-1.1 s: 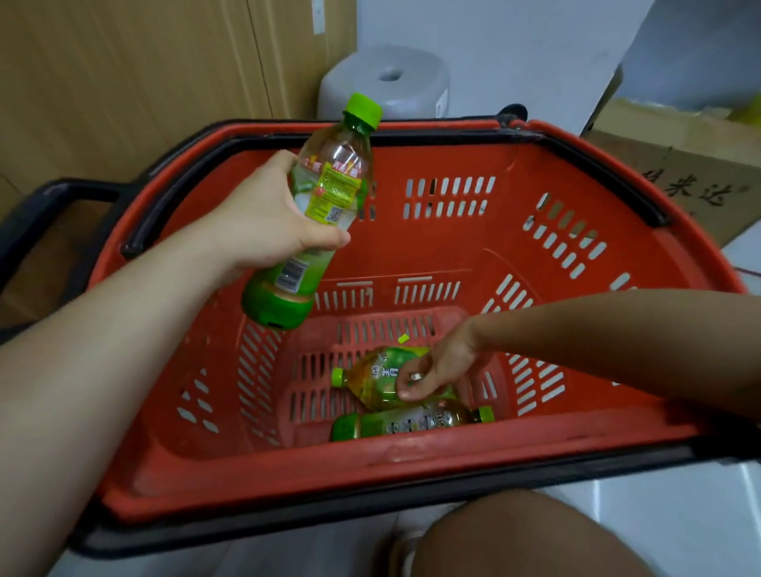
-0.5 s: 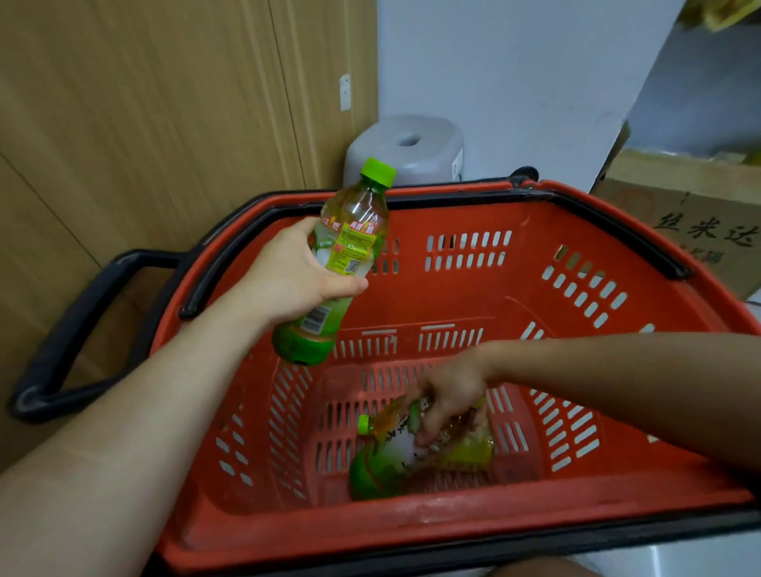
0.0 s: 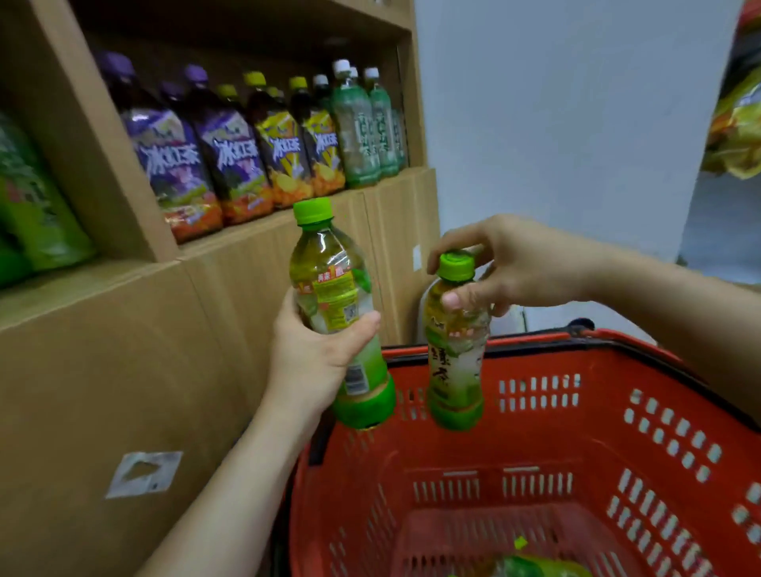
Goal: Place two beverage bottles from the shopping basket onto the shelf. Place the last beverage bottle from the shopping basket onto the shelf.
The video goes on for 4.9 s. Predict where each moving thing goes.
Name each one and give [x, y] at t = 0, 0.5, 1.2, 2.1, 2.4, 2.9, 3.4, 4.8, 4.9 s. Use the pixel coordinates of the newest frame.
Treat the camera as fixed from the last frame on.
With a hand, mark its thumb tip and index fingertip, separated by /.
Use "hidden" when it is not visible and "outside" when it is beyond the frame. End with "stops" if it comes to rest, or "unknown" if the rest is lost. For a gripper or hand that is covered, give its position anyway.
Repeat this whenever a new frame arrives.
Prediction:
small green tea bottle: [341, 316] outside outside outside outside outside outside hidden hidden
small green tea bottle: [455, 343] [143, 150] outside [25, 173] [23, 173] [26, 176] [16, 172] hidden hidden
large green plum tea bottle: [533, 569] hidden hidden hidden hidden hidden hidden outside [516, 569]
left hand: [376, 319]/[348, 293] outside outside outside outside outside outside [364, 448]/[379, 439] [366, 449]/[380, 441]
right hand: [444, 302]/[433, 274] outside outside outside/[59, 170] [21, 207]/[53, 206] [58, 230]/[50, 186] [23, 238]/[4, 159] outside/[482, 543] [477, 574]/[461, 502]

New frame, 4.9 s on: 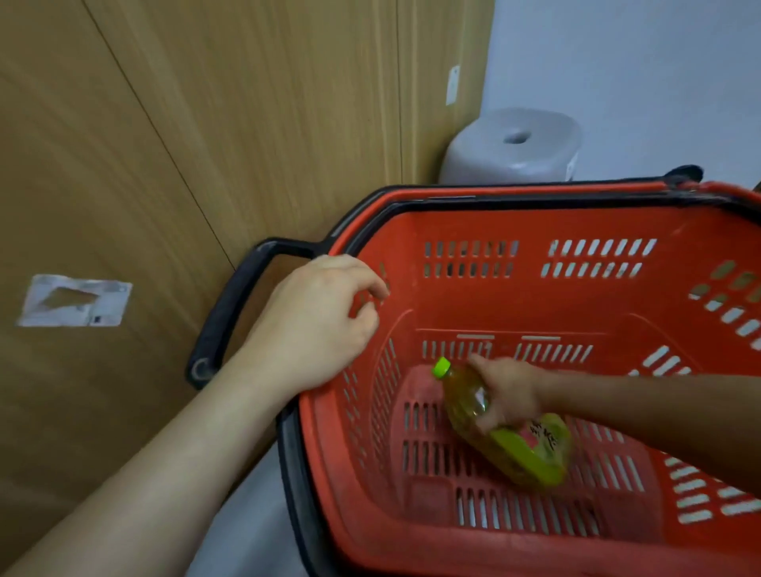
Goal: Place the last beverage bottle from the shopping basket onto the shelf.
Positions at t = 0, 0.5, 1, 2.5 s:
large green plum tea bottle: [505, 428] [375, 170] hidden hidden
left hand: [370, 303]/[388, 296] [457, 269]/[294, 62] unknown
right hand: [472, 433]/[463, 369] [288, 112]/[365, 43] unknown

